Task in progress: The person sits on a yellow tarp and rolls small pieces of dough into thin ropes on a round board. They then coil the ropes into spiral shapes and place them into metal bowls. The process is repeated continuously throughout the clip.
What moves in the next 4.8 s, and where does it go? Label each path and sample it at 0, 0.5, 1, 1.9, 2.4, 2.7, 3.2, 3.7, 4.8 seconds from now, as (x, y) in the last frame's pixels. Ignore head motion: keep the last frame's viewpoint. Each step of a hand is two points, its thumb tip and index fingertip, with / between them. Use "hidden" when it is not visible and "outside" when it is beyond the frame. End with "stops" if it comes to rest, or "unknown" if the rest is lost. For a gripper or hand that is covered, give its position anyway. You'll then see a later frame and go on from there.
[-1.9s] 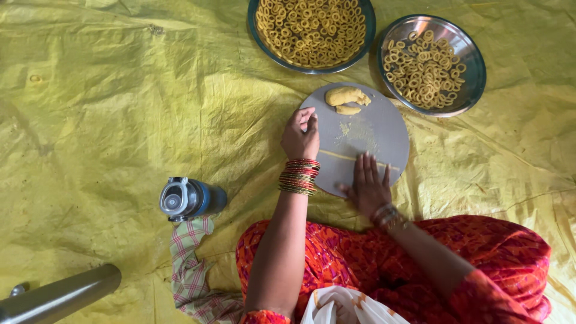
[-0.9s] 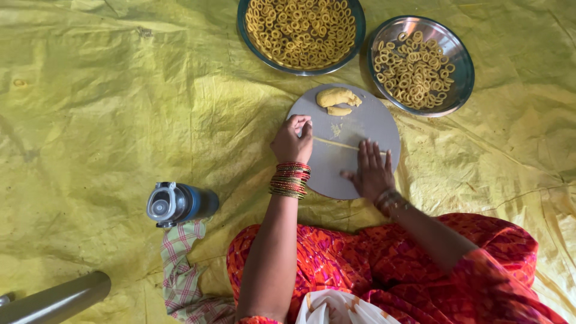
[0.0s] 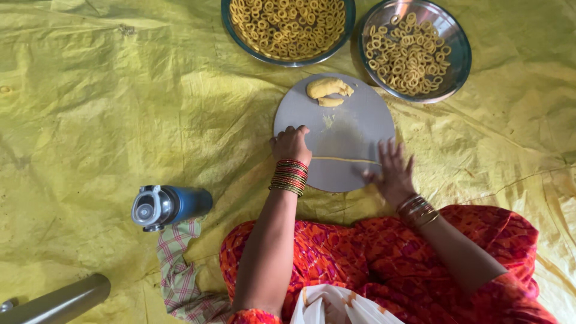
small dough ring: hidden hidden hidden hidden hidden hidden (320, 155) (331, 154) (401, 84)
left hand: (304, 149)/(305, 132) (297, 153)/(300, 150) (314, 158)/(310, 154) (323, 149)/(326, 145) (324, 162)/(328, 154) (326, 164)/(326, 157) (321, 155)/(319, 149) (329, 160)/(330, 149) (334, 151)/(328, 147)
right hand: (366, 173)/(382, 139) (396, 139)/(394, 138) (386, 139)/(382, 136) (335, 166)/(333, 156) (335, 165)/(334, 161) (335, 166)/(334, 160) (344, 156)/(344, 139) (353, 162)/(336, 146) (413, 87)/(405, 79)

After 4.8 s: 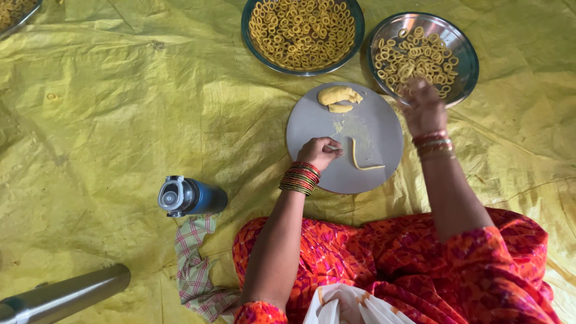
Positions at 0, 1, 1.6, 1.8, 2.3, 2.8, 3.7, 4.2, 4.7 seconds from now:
thin dough rope: (357, 165) (355, 157) (365, 139) (362, 142) (351, 151) (354, 148) (362, 151) (357, 147) (360, 151)
left hand: (343, 153)/(338, 150) (335, 170)/(341, 158) (344, 159)/(342, 158) (342, 154)/(341, 148) (342, 150)/(341, 147) (345, 156)/(344, 152) (339, 155)/(340, 149) (344, 152)/(348, 146) (344, 146)/(343, 141)
right hand: (421, 91)/(414, 84) (360, 163)/(356, 161) (369, 149)/(365, 145) (367, 150)/(361, 142) (347, 165)/(346, 157) (350, 161)/(350, 153) (355, 159)/(354, 145) (356, 160)/(349, 155) (425, 90)/(422, 85)

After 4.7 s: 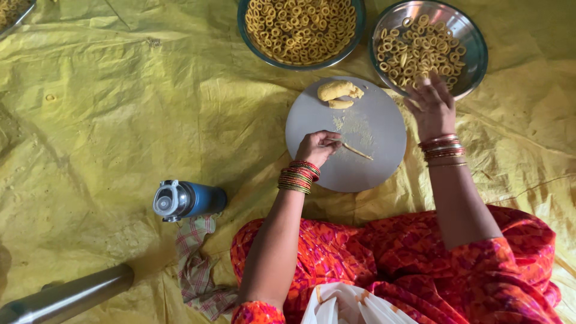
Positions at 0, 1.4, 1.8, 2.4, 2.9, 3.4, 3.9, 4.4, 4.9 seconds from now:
thin dough rope: (356, 151) (347, 160) (350, 157) (350, 153) (349, 155) (352, 155) (358, 149) stops
left hand: (342, 144)/(341, 138) (336, 159)/(342, 151) (343, 163)/(345, 155) (342, 154)/(345, 146) (350, 154)/(351, 148) (349, 156)/(352, 149) (345, 149)/(350, 145) stops
right hand: (425, 85)/(423, 79) (354, 165)/(353, 163) (362, 151)/(358, 152) (362, 156)/(360, 151) (356, 158)/(354, 152) (356, 157)/(356, 150) (365, 149)/(361, 141) (363, 150)/(359, 141) (359, 155)/(351, 147)

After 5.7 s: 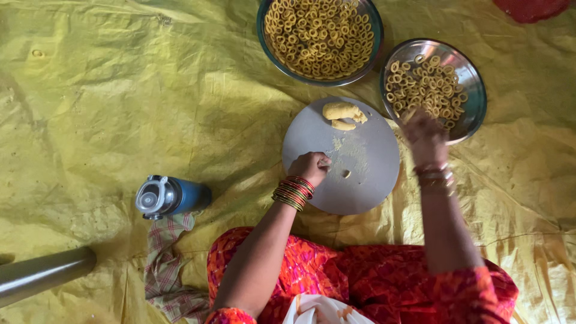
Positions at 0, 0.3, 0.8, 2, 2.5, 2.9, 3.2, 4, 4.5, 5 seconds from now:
small oblong dough piece: (343, 125) (343, 125) (353, 139) hidden hidden (334, 185) (336, 186) (330, 188) (330, 190) (333, 192)
left hand: (329, 169)/(329, 163) (323, 167)/(323, 162) (320, 164)/(322, 162) (311, 143)/(314, 135) (312, 145)/(315, 141) (311, 151)/(313, 146) (307, 167)/(306, 170) (306, 177)/(305, 176) stops
right hand: (421, 127)/(412, 124) (376, 123)/(381, 111) (355, 145)/(358, 132) (307, 208)/(328, 183) (339, 158)/(369, 148) (342, 194)/(342, 182) (321, 199)/(351, 178) (319, 206)/(342, 183) (326, 201)/(341, 178) (330, 197)/(348, 165)

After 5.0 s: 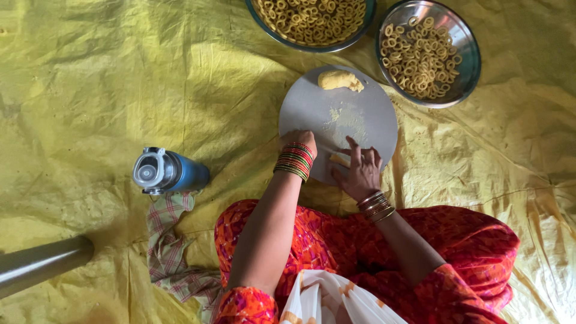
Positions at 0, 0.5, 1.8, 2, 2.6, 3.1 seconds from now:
small oblong dough piece: (341, 160) (341, 163) (342, 147) (342, 120) (339, 132) (338, 141)
right hand: (335, 168)/(352, 134) (349, 168)/(351, 150) (318, 184)/(332, 149) (326, 133)/(350, 108) (323, 151)/(348, 123) (326, 167)/(349, 138)

